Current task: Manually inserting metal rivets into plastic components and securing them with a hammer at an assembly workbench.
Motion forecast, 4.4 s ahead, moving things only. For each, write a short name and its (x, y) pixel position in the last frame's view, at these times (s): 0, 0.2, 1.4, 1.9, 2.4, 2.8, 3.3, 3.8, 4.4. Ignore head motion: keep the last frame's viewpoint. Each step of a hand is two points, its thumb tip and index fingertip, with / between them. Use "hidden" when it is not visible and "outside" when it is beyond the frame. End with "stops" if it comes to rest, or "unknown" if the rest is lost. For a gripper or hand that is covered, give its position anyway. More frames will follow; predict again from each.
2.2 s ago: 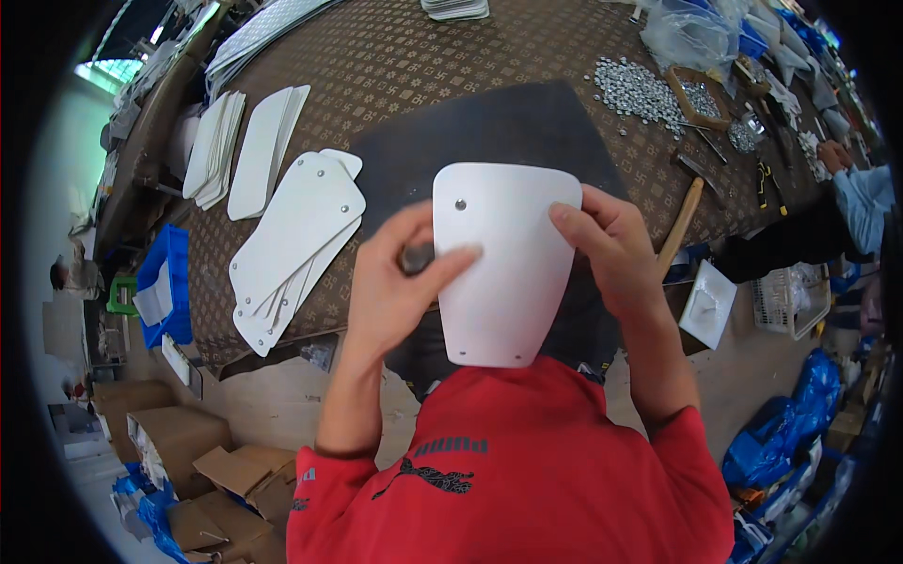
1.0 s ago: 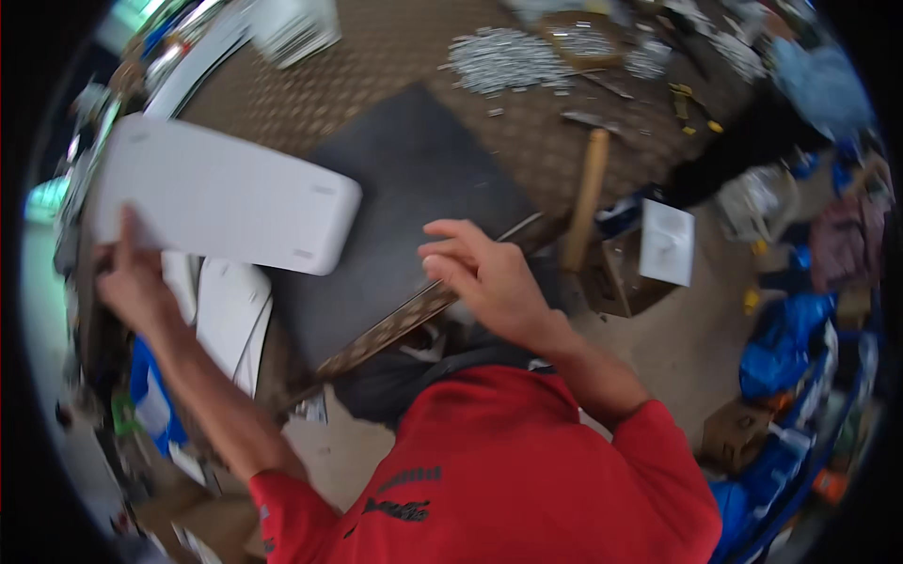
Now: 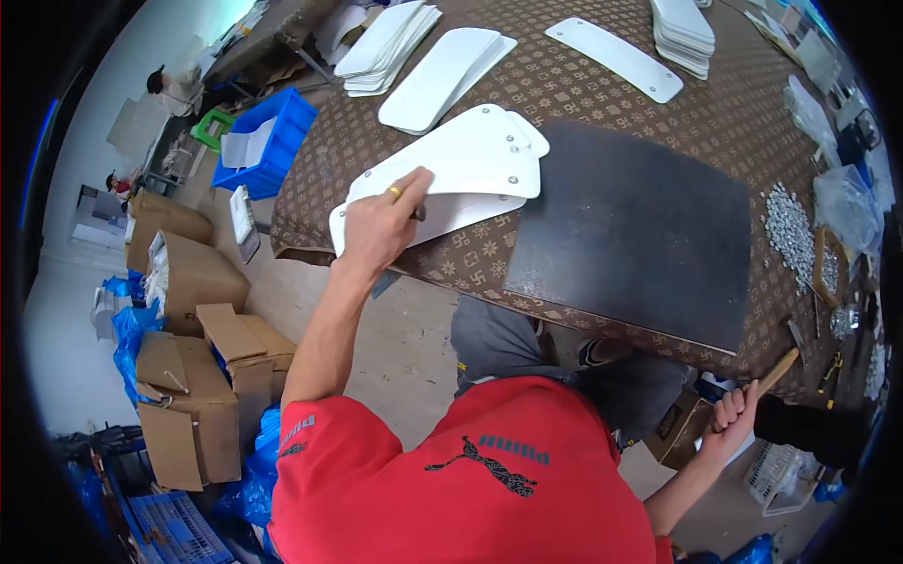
wooden-handled hammer: (777, 371) (780, 380) hidden (720, 260) (619, 255) (803, 295) hidden (802, 298) (724, 306)
metal rivet punch: (419, 213) (437, 205) (565, 158) (543, 184) (561, 214) (676, 168) (696, 182) (696, 202) (681, 232)
white riveted panel: (444, 164) (572, 163) (616, 214) stops
left hand: (431, 213)/(438, 176) (523, 213)/(545, 178) (567, 175)/(565, 167) (549, 202)/(555, 193) (551, 229)/(561, 220) (676, 185)/(680, 179) (692, 197)/(694, 191) (695, 217)/(699, 212) (676, 241)/(678, 233)
right hand: (758, 385)/(748, 396) (755, 387)/(742, 401) (741, 268)/(746, 255) (694, 322)/(692, 341) (648, 313)/(658, 323) (757, 343)/(744, 365) (839, 367)/(821, 374) (761, 349)/(750, 366) (725, 366)/(725, 376)

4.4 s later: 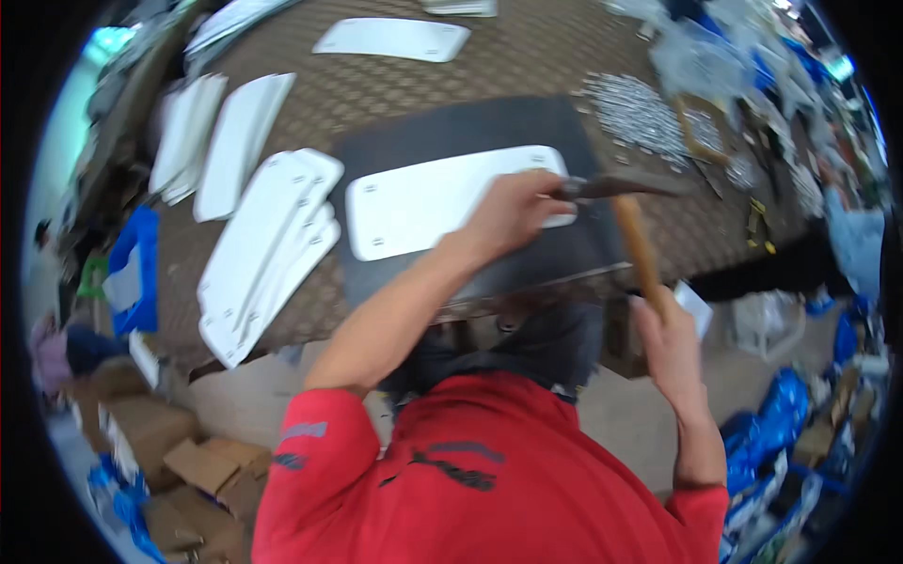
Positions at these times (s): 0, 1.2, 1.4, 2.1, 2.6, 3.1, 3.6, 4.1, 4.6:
wooden-handled hammer: (636, 244) (716, 201) (718, 204) (719, 207) (700, 212) (676, 209) (645, 205) (537, 254) (776, 216)
metal rivet punch: (562, 190) hidden hidden hidden (391, 170) (442, 170) (434, 209) (456, 231) (582, 139)
white riveted panel: (459, 199) (412, 65) (402, 68) stops
white riveted panel: (257, 237) (257, 237) (257, 237) (483, 232) (505, 215) stops
left hand: (559, 202)/(559, 193) (393, 121)/(386, 86) (336, 238)/(312, 214) (478, 267)/(487, 241) (411, 189)/(404, 175) (444, 191)/(440, 180) (447, 225)/(440, 213) (456, 245)/(456, 228) (586, 157)/(589, 147)
right hand: (660, 304)/(666, 311) (696, 230)/(686, 255) (698, 230)/(688, 257) (698, 243)/(689, 270) (680, 263)/(677, 292) (820, 235)/(780, 223) (633, 282)/(635, 299) (564, 308)/(587, 315) (731, 281)/(721, 305)

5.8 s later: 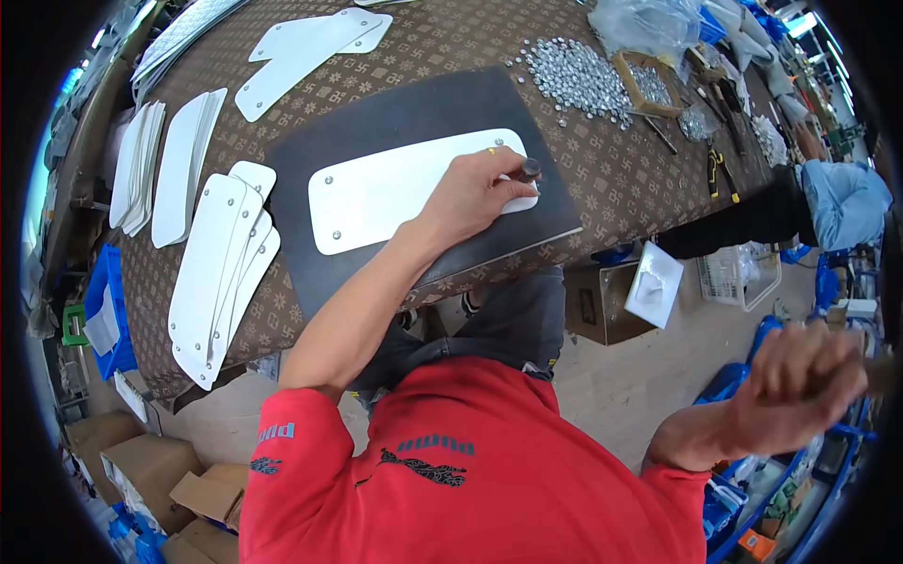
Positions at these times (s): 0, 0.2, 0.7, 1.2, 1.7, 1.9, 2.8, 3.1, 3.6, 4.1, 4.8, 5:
wooden-handled hammer: hidden (607, 217) (645, 170) (659, 157) (652, 165) (627, 159) (667, 185) (679, 194) (491, 155) (487, 166) (457, 229) (680, 202)
metal rivet punch: (528, 171) (516, 176) (466, 336) (306, 63) (264, 325) (262, 346) (309, 282) (335, 250) (310, 203) (317, 210) (342, 263) (361, 211)
white riveted panel: (420, 189) (420, 189) (427, 227) (316, 84) (282, 98) stops
white riveted panel: (206, 265) (206, 265) (206, 265) (206, 265) (206, 265) (222, 314) (390, 252) (399, 227) stops
left hand: (521, 188)/(521, 178) (518, 192)/(509, 182) (458, 308)/(453, 273) (293, 77)/(310, 50) (261, 317)/(240, 294) (258, 351)/(239, 325) (392, 293)/(394, 257) (344, 275)/(345, 252) (320, 215)/(316, 201) (329, 225)/(325, 213) (347, 274)/(347, 257) (377, 226)/(378, 209)
right hand: (781, 320)/(758, 336) (607, 291)/(613, 302) (630, 213)/(629, 243) (639, 200)/(642, 229) (626, 207)/(630, 237) (609, 209)/(615, 238) (640, 226)/(643, 253) (654, 241)/(648, 268) (538, 232)/(543, 258) (499, 257)/(520, 274) (500, 299)/(514, 303) (639, 280)/(631, 304)

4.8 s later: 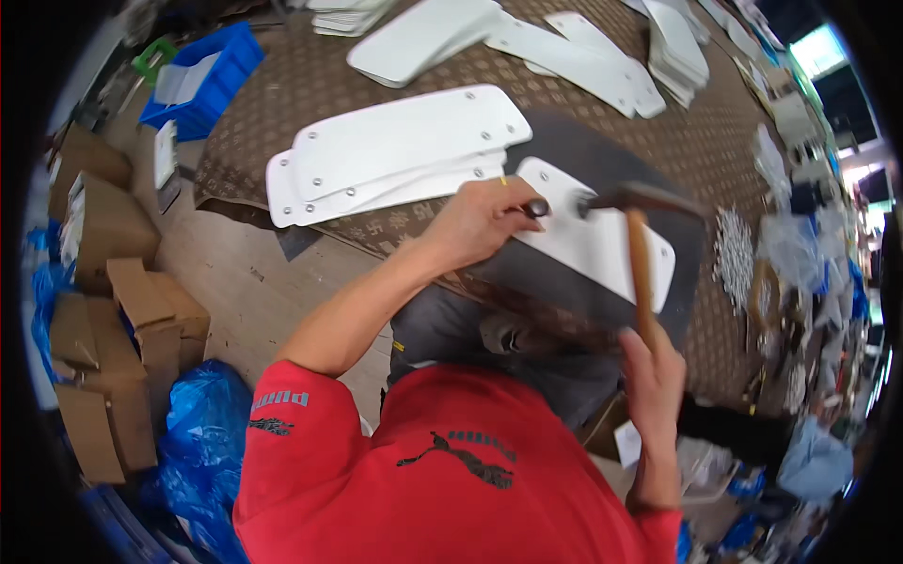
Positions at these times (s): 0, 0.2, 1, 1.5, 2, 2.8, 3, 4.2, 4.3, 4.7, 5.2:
wooden-handled hammer: (641, 264) (763, 353) (717, 282) (817, 410) (730, 354) (740, 300) (737, 311) (747, 308) (746, 298) (732, 294) (710, 286)
metal rivet punch: (533, 209) (581, 190) (676, 218) (661, 250) (669, 249) (600, 66) (516, 106) (538, 143) (558, 135) (579, 155) (556, 177)
white riveted panel: (595, 233) (595, 233) (595, 233) (595, 233) (595, 233) (618, 37) (589, 43) stops
left hand: (529, 220)/(542, 209) (583, 209)/(593, 199) (668, 225)/(673, 220) (654, 260)/(663, 257) (666, 271)/(673, 259) (581, 70)/(611, 52) (522, 109)/(537, 77) (550, 174)/(550, 161) (562, 154)/(563, 142) (575, 174)/(580, 162) (562, 197)/(570, 182)
right hand: (634, 332)/(631, 342) (713, 383)/(694, 397) (710, 332)/(703, 343) (765, 438)/(745, 438) (691, 385)/(680, 403) (708, 316)/(696, 332) (708, 325)/(696, 339) (715, 331)/(700, 351) (712, 327)/(696, 348) (815, 369)/(789, 371) (673, 342)/(663, 355)

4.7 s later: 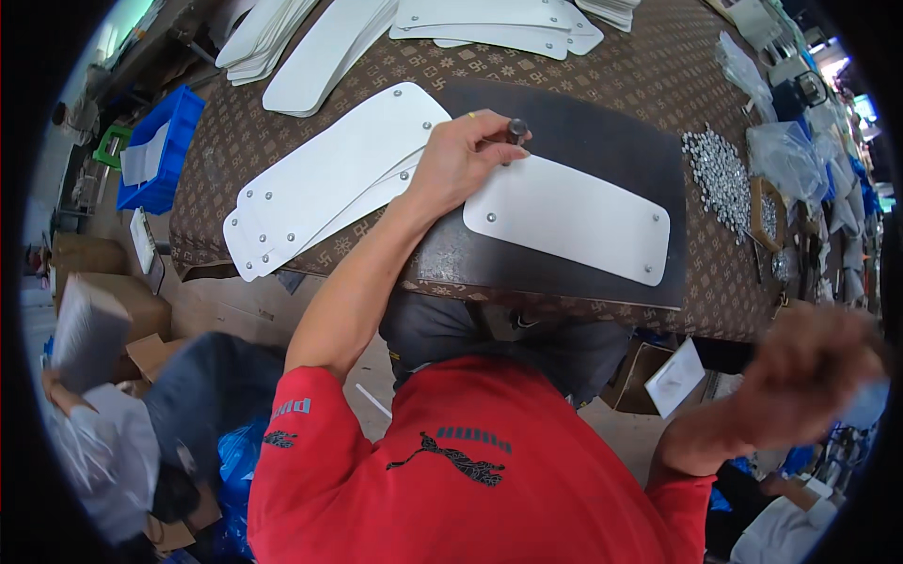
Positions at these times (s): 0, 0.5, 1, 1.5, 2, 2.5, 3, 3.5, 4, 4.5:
wooden-handled hammer: (721, 240) (691, 239) (609, 239) (818, 318) (709, 252) (834, 379) (751, 313) (772, 257) (754, 258) (746, 247)
metal rivet punch: (515, 133) (490, 166) (516, 194) (664, 173) (659, 201) (652, 230) (654, 228) hidden hidden hidden
white riveted panel: (569, 216) (569, 216) (569, 216) (569, 216) (569, 216) (569, 216) (569, 216) (597, 260) (513, 11) (513, 11)
white riveted panel: (339, 165) (339, 165) (339, 165) (339, 165) (339, 165) (339, 165) (339, 165) (339, 165) (339, 165) (409, 148)
left hand: (516, 153)/(519, 139) (502, 184)/(507, 167) (500, 212)/(516, 197) (657, 187)/(664, 179) unknown
right hand: (822, 332)/(790, 336) (660, 309)/(652, 324) (616, 319)/(624, 330) (765, 351)/(744, 368) (705, 310)/(704, 328) (773, 395)/(756, 398) (714, 350)/(705, 371) (743, 274)/(735, 295) (726, 273)/(717, 295) (721, 268)/(713, 289)

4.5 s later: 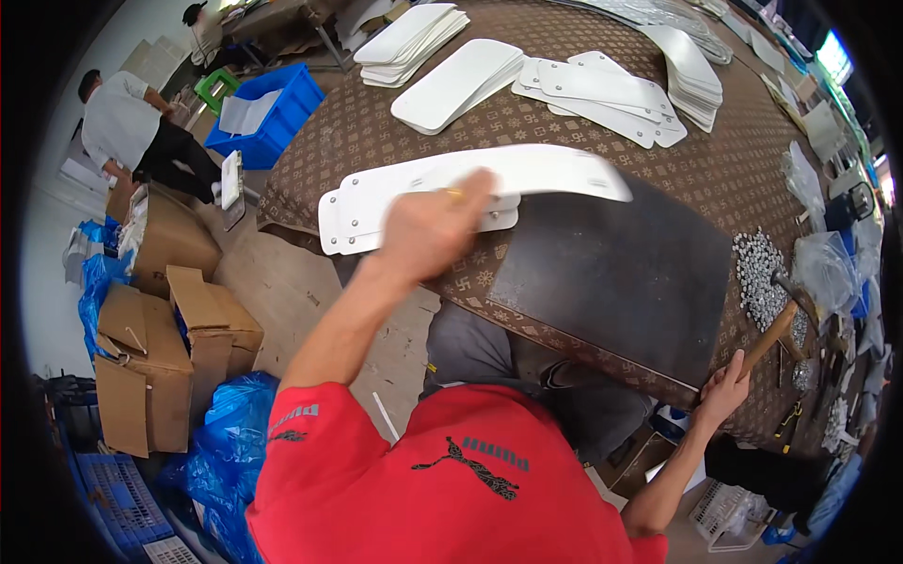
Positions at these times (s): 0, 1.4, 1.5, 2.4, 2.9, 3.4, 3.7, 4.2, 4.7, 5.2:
wooden-handled hammer: (769, 336) (715, 269) (740, 316) (637, 273) (792, 379) hidden (760, 328) hidden (773, 376) (775, 326)
metal rivet punch: hidden (624, 206) (634, 219) (587, 237) (692, 244) (706, 249) (706, 254) (695, 288) (677, 300) (568, 237)
white riveted panel: (511, 169) (634, 253) (634, 253) (634, 253) (634, 253) (634, 253) (634, 253) (634, 253) (634, 253) (607, 284)
left hand: (479, 218)/(487, 189) (618, 223)/(617, 204) (627, 228)/(627, 209) (576, 252)/(589, 244) (689, 257)/(698, 249) (698, 260)/(703, 255) (699, 269)/(704, 265) (683, 295)/(694, 291) (680, 319)/(679, 297) (587, 300)/(616, 286)
right hand: (742, 351)/(732, 370) (696, 331)/(686, 355) (710, 361)/(697, 382) (679, 369)/(675, 383) (740, 417)/(717, 435) (824, 444)/(804, 450) (719, 380)/(710, 394) (784, 481)/(763, 475) (734, 414)/(716, 433) (748, 345)/(730, 363)

